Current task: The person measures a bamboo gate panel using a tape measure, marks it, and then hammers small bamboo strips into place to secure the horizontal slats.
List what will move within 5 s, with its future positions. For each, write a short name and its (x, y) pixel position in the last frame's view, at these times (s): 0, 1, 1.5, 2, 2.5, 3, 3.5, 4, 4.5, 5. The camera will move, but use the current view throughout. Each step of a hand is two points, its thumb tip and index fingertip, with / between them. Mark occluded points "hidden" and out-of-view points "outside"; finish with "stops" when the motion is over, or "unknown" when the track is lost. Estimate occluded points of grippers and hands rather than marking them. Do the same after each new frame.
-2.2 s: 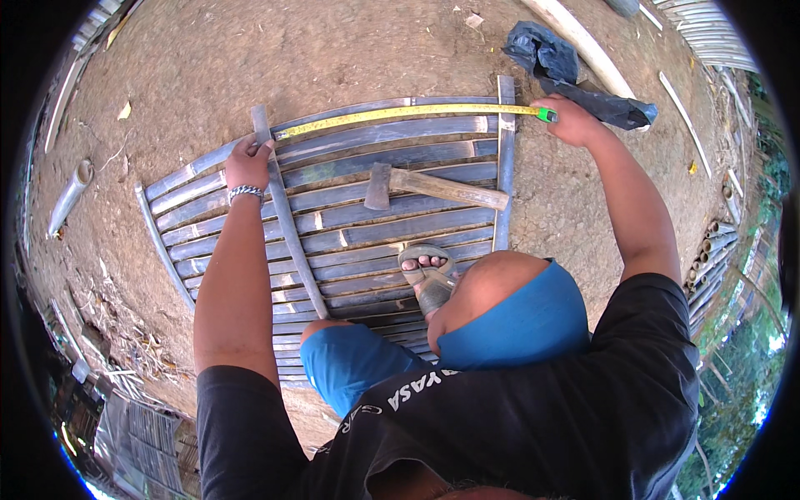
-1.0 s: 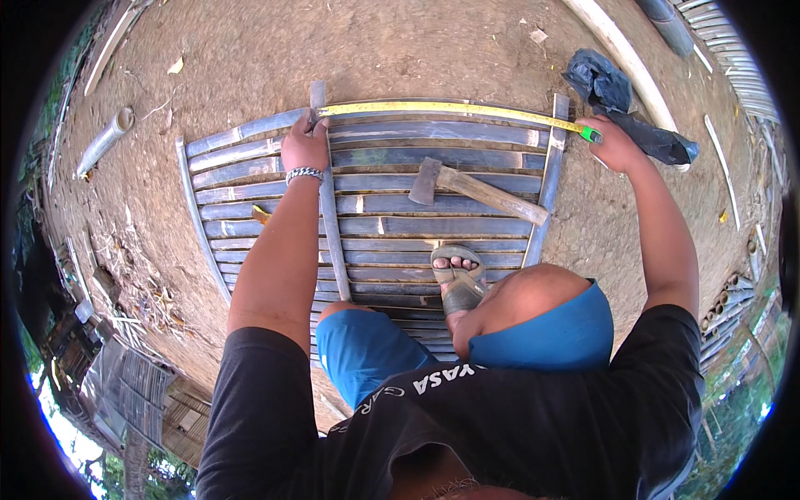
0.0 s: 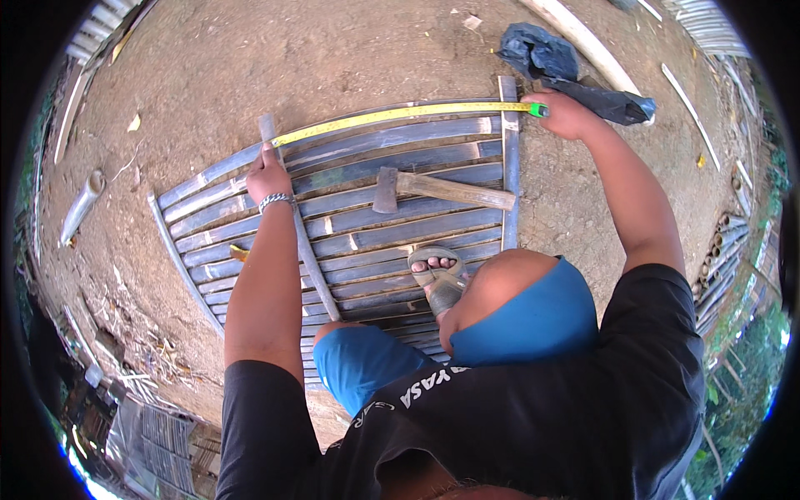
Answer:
left hand: (267, 143)/(267, 149) (269, 140)/(267, 148) (267, 146)/(265, 152) (328, 269)/(302, 261) (323, 269)/(301, 262) (322, 269)/(300, 262) (322, 268)/(300, 259) (321, 268)/(299, 260) (323, 268)/(300, 260) (328, 267)/(303, 258)

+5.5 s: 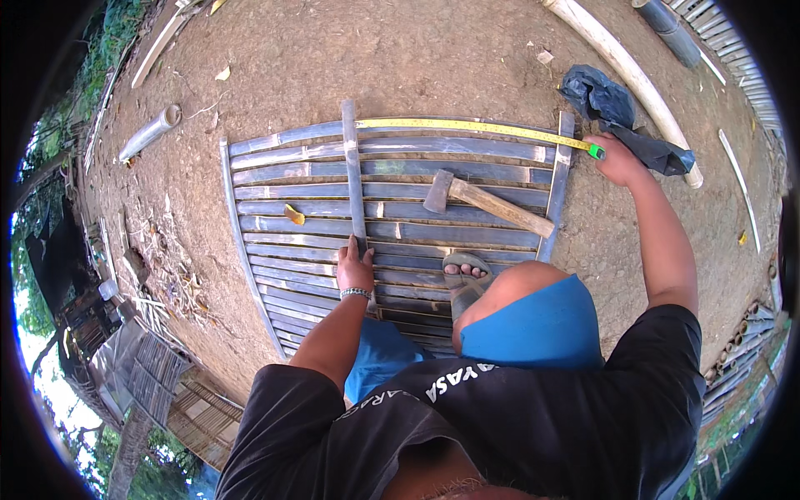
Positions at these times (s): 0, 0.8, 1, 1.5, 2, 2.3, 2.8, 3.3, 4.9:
green tape measure with yellow blade: (596, 151) (596, 151) (597, 151) (600, 152) (601, 153) (602, 153) (603, 154) (604, 153) (611, 165)
flat gray bamboo strip: (356, 210) (364, 207) (365, 207) (368, 227) (367, 136) (368, 134) (368, 135) (367, 135) (368, 119)
left hand: (371, 251)/(351, 236) (378, 251)/(357, 234) (378, 252)/(357, 233) (364, 151)/(340, 138) (375, 141)/(350, 126) (375, 140)/(354, 126) (374, 140)/(355, 127) (373, 141)/(353, 126) (369, 134)/(365, 134)
right hand: (604, 160)/(586, 140) (604, 160)/(587, 140) (603, 159)/(587, 140) (605, 162)/(590, 139) (605, 164)/(591, 140) (605, 164)/(593, 140) (607, 165)/(594, 141) (607, 165)/(594, 141) (615, 173)/(602, 151)

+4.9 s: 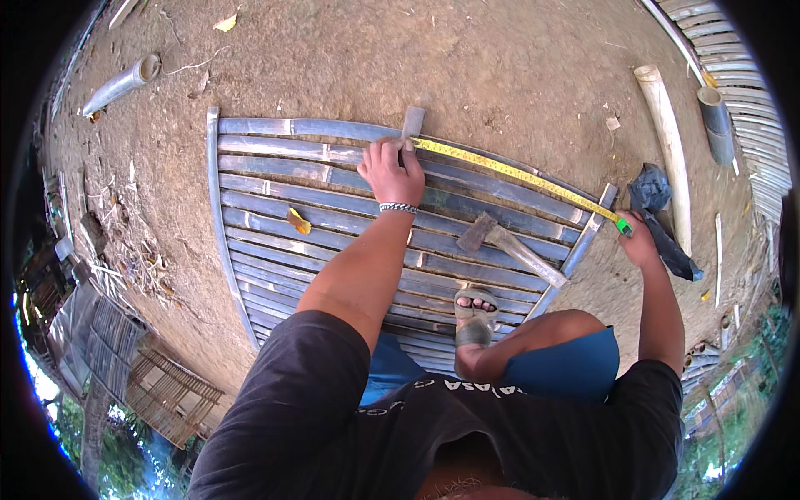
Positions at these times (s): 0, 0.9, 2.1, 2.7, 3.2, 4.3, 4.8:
green tape measure with yellow blade: (624, 227) (619, 224) (617, 225) (621, 226) (623, 226) (623, 206) (614, 171)
flat gray bamboo strip: (411, 126) (399, 263) (396, 254) (392, 282) (409, 135) stops
left hand: (407, 144)/(404, 144) (400, 142)/(395, 144) (398, 141)/(392, 142) (403, 143)/(397, 140) (417, 148)/(391, 133) stops
right hand: (625, 236)/(619, 212) (621, 233)/(614, 211) (618, 231)/(612, 211) (622, 237)/(616, 213) (623, 234)/(619, 210) (613, 212)/(622, 191) (599, 173)/(622, 146)

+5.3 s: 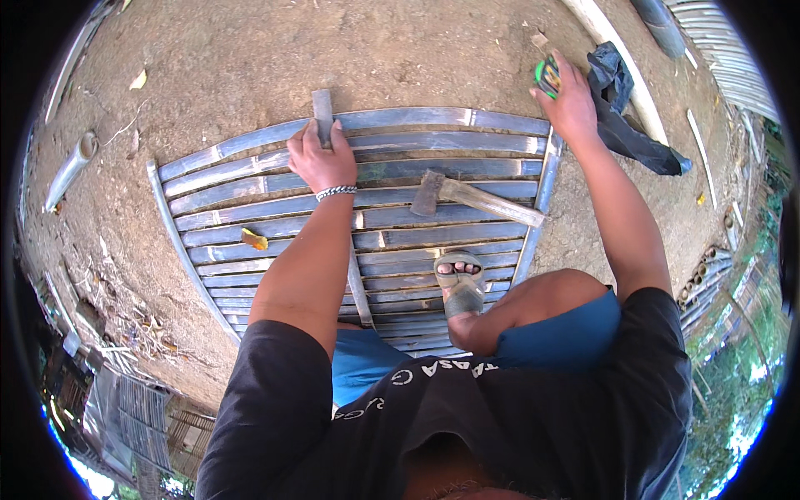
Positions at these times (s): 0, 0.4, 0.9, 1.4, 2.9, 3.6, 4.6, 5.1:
left hand: (338, 125)/(315, 122) (337, 124)/(313, 122) (333, 126)/(310, 126) (338, 128)/(316, 125) (340, 127)/(318, 124) (339, 127)/(317, 123) (313, 135)/(305, 125) (307, 141)/(304, 126)
right hand: (537, 89)/(555, 50) (512, 154)/(517, 120) (617, 109)/(621, 94) (444, 264)/(439, 258) (378, 290)/(381, 290) (369, 287)/(367, 275) (668, 121)/(664, 103) (606, 121)/(608, 114)

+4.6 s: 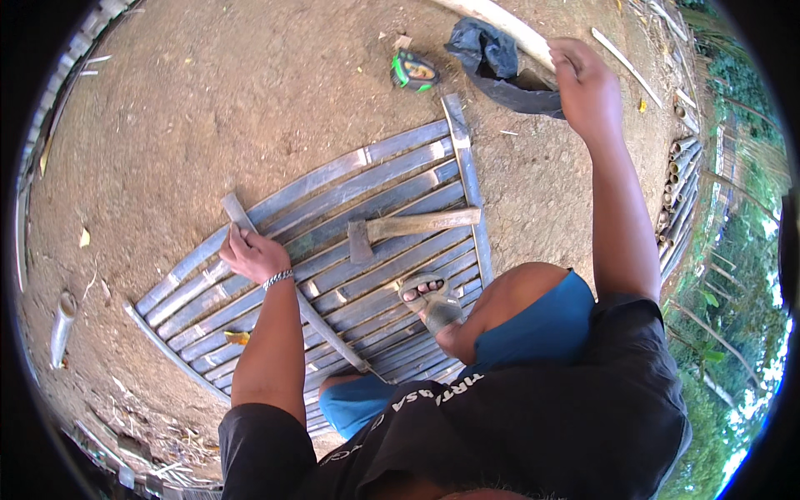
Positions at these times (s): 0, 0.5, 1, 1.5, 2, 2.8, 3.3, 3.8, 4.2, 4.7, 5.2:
black plastic bag: (498, 77) (499, 79) (503, 79) (513, 82) (511, 89) stops
small metal nails: hidden hidden hidden hidden (535, 81) hidden hidden (534, 77) (530, 75) (559, 73) (277, 196)
right hand: (558, 60)/(547, 43) (506, 84)/(506, 75) (502, 79)/(507, 66) (521, 75)/(514, 69) (542, 80)/(539, 78) (519, 85)/(516, 80) (527, 85)/(524, 81) (535, 76)/(532, 77) (529, 75)/(526, 75) (565, 72)/(556, 69) (276, 199)/(277, 193)

